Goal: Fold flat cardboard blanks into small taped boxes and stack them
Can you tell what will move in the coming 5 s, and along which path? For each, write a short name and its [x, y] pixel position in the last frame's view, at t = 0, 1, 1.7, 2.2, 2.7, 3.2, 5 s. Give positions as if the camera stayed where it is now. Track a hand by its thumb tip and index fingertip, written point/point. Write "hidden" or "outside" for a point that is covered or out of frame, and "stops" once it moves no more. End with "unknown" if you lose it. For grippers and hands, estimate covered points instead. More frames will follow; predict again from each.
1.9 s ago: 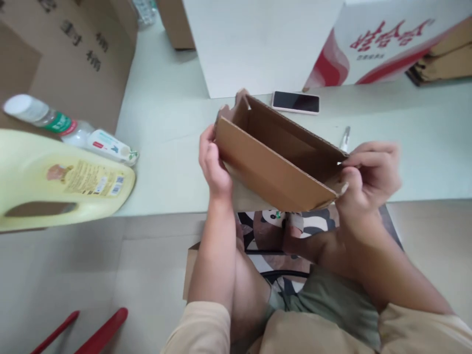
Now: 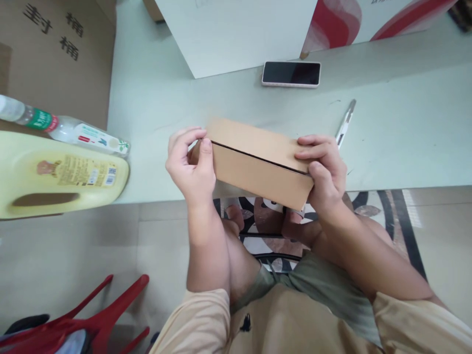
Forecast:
small brown cardboard box: [258, 163] [234, 118] [268, 89] [288, 122] [269, 132] [264, 132] [277, 125]
white utility knife: [344, 124] [344, 124] [344, 124] [344, 124] [344, 124] [334, 122] [337, 222]
left hand: [208, 139]/[205, 134] [183, 120]/[190, 127] [220, 112]/[245, 109] unknown
right hand: [310, 164]/[295, 159] [312, 148]/[283, 139] [311, 144]/[311, 110] [310, 149]/[303, 118] [300, 153]/[283, 128] [324, 145]/[323, 133] [302, 198]/[299, 198]

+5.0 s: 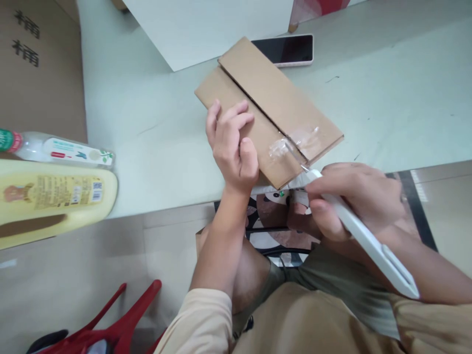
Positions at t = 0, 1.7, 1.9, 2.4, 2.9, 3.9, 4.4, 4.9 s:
small brown cardboard box: [269, 113] [273, 110] [265, 114] [260, 114] [263, 108] [267, 100] [266, 100] [262, 100]
white utility knife: [358, 230] [453, 178] [348, 126] [331, 119] [326, 105] hidden hidden hidden
left hand: [248, 129]/[251, 121] [247, 143]/[252, 118] [242, 145]/[243, 124] [232, 142]/[233, 126] unknown
right hand: [307, 198]/[303, 198] [381, 130]/[389, 125] [331, 126]/[337, 108] [321, 124]/[324, 105] [301, 141]/[290, 133] [304, 144]/[298, 128] unknown

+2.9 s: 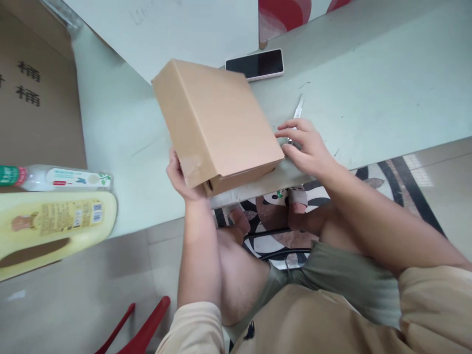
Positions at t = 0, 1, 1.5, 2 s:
small brown cardboard box: [236, 123] [242, 114] [241, 114] [237, 115]

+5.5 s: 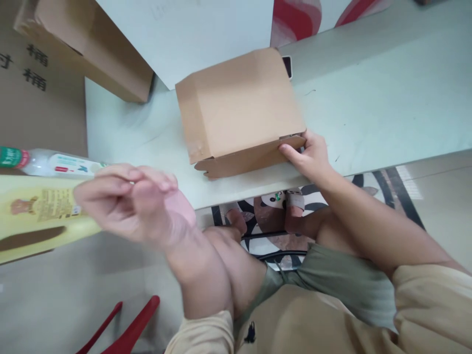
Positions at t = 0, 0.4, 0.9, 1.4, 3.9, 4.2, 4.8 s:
small brown cardboard box: [240, 111] [242, 112] [275, 120] [264, 147] hidden hidden hidden
small brown cardboard box: [92, 49] [92, 49] [92, 49] [92, 49] [92, 49] [92, 49] [102, 80]
left hand: [136, 176]/[130, 194] [171, 151]/[158, 158] [204, 151]/[187, 142] [208, 148]/[205, 155] [139, 149]/[160, 149] [137, 158]/[137, 158] [119, 158]/[130, 156]
right hand: [279, 147]/[285, 144] [302, 123]/[301, 145] [363, 104]/[352, 138] [355, 114]/[353, 138] [292, 94]/[292, 83] [169, 107]/[163, 95] [54, 74]/[103, 81]

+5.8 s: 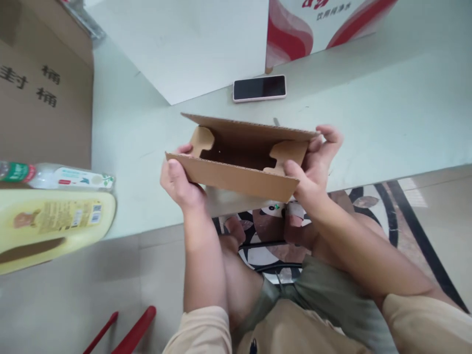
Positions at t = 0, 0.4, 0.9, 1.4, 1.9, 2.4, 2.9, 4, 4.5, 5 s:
small brown cardboard box: [242, 159] [240, 160] [243, 161] [246, 162] [246, 163] [246, 167] hidden [227, 123] [239, 140] [224, 175]
left hand: [164, 162]/[189, 161] [179, 148]/[183, 151] [182, 149]/[182, 149] [190, 150]/[190, 136] [191, 151]/[191, 141] [188, 167]/[198, 149] unknown
right hand: [285, 165]/[310, 131] [300, 168]/[283, 153] [296, 169]/[284, 156] [304, 169]/[284, 156] [305, 163]/[285, 156] [316, 158]/[290, 146] [277, 158]/[264, 144] [263, 186]/[247, 159] [285, 163]/[272, 165] [264, 185]/[254, 190]

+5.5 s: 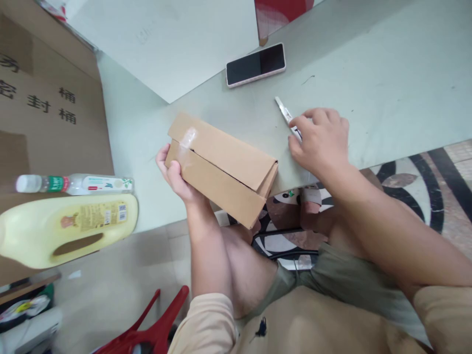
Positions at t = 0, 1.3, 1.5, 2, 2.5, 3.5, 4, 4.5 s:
small brown cardboard box: [221, 168] [265, 177] [265, 176] [262, 177] [262, 177] [261, 175] [255, 175] [177, 115]
white utility knife: [290, 121] [300, 163] [304, 179] [286, 183] [285, 184] [308, 196] hidden [308, 117]
left hand: [173, 161]/[170, 151] [214, 158]/[211, 140] [216, 159]/[213, 140] [216, 158]/[214, 141] [216, 159]/[214, 140] [215, 158]/[213, 140] [185, 160]/[198, 150] [161, 159]/[184, 147]

